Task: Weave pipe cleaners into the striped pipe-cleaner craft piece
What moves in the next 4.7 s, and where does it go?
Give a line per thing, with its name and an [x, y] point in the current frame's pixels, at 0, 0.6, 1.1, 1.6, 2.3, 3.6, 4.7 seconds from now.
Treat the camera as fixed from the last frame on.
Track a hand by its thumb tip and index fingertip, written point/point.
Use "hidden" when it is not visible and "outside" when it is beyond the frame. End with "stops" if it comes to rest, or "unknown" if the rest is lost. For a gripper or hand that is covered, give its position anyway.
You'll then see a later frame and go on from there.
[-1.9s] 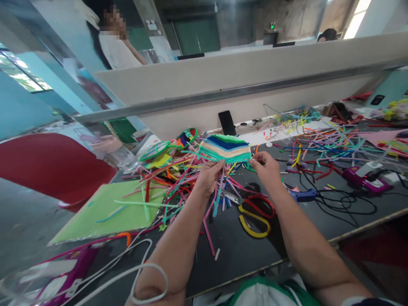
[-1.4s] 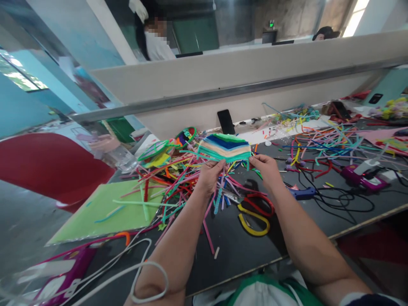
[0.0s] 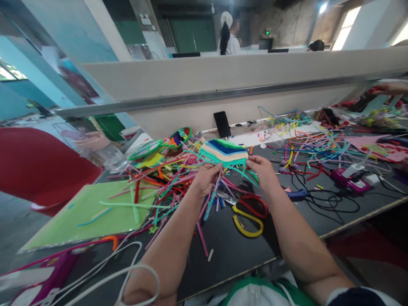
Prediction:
striped pipe-cleaner umbrella craft: [224, 153] [223, 150] [216, 147] [220, 149] [221, 150] stops
right hand: [246, 161]/[246, 160] [241, 165]/[239, 161] [239, 169]/[239, 154] [247, 160]/[248, 162] [247, 161]/[250, 163] stops

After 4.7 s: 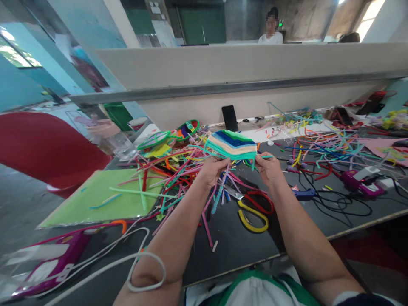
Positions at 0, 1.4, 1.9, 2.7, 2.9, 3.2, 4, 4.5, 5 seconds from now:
left hand: [232, 160]/[230, 163] [232, 159]/[231, 163] [228, 162]/[229, 163] [230, 159]/[228, 160] [224, 158]/[230, 159] [211, 149]/[232, 158] [219, 171]/[230, 165] [220, 169]/[241, 177] [224, 167]/[238, 168]

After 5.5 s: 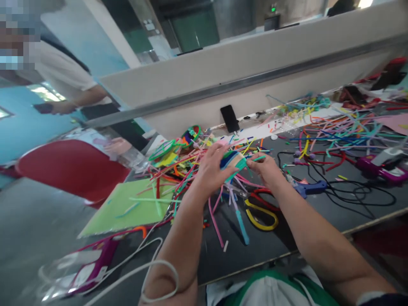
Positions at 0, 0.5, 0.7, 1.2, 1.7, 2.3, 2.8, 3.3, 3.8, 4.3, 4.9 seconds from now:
striped pipe-cleaner umbrella craft: [231, 164] [216, 194] [215, 194] [219, 192] [222, 190] [218, 192] [218, 195] [217, 195] [216, 197] [219, 201] [221, 202]
left hand: [236, 169]/[231, 149] [237, 179]/[232, 178] [236, 181]/[233, 181] [236, 180]/[235, 180] [239, 179]/[237, 178] [234, 173]/[231, 173] [234, 173]/[233, 174] [233, 172]/[231, 175] [233, 175]/[234, 177] [236, 177]/[236, 179] [238, 178]/[237, 181]
right hand: [246, 162]/[251, 161] [233, 176]/[239, 174] [234, 177]/[238, 177] [239, 172]/[243, 174] [239, 178]/[241, 179] [237, 165]/[238, 169] [237, 183]/[237, 185] [237, 177]/[231, 171] [239, 173]/[235, 176] [239, 171]/[241, 172] [235, 171]/[242, 172]

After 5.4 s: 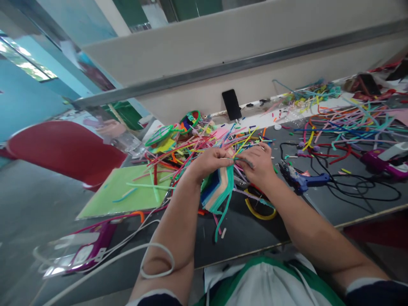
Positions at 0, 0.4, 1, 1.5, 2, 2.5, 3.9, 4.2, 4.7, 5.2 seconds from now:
striped pipe-cleaner umbrella craft: [217, 187] [218, 186] [215, 192] [228, 178] [242, 134] [236, 131] [235, 138] [239, 139] [237, 142] [238, 173]
left hand: [234, 163]/[230, 167] [234, 163]/[232, 166] [235, 170]/[234, 169] [233, 156]/[234, 150] [234, 163]/[241, 150] [225, 151]/[232, 147] [236, 151]/[234, 140] [231, 154]/[232, 151] [216, 142]/[214, 138] [226, 150]/[226, 147]
right hand: [238, 161]/[236, 160] [239, 163]/[237, 166] [237, 171]/[239, 172] [245, 154]/[245, 158] [268, 135]/[265, 139] [263, 139]/[260, 148] [254, 143]/[252, 143] [261, 138]/[259, 139] [257, 141]/[256, 142] [250, 154]/[242, 152]

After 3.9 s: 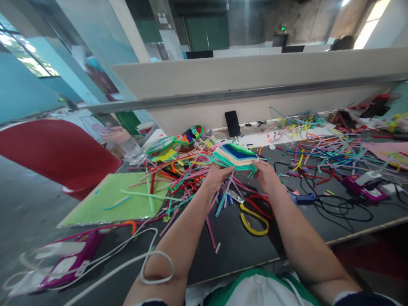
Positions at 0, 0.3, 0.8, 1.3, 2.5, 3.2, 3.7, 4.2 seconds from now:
striped pipe-cleaner umbrella craft: [237, 156] [240, 157] [238, 160] [237, 188] [255, 157] [270, 149] [269, 149] [264, 149]
left hand: [236, 168]/[235, 158] [232, 170]/[233, 167] [219, 158]/[217, 154] [229, 167]/[228, 164] [227, 155]/[226, 157] [239, 163]/[236, 163] [240, 164]/[240, 163] [238, 163]/[234, 163]
right hand: [253, 162]/[250, 161] [259, 158]/[257, 158] [255, 161]/[254, 161] [249, 171]/[242, 169] [238, 178]/[243, 170] [258, 164]/[262, 166] [261, 163]/[263, 162] [254, 165]/[258, 164]

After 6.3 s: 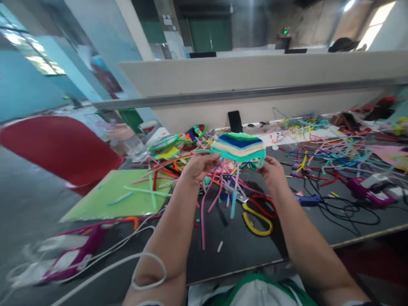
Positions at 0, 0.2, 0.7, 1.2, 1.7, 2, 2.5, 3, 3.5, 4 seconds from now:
striped pipe-cleaner umbrella craft: [238, 148] [237, 167] [259, 198] [260, 208] stops
left hand: [219, 154]/[216, 156] [220, 164]/[215, 166] [244, 185]/[238, 186] unknown
right hand: [261, 161]/[263, 158] [267, 157]/[268, 154] [252, 177]/[247, 174] [249, 190]/[249, 187] [246, 194]/[243, 191] [242, 195]/[240, 191] [243, 192]/[242, 191] [240, 190]/[235, 192] [241, 189]/[244, 191] [241, 189]/[239, 190]

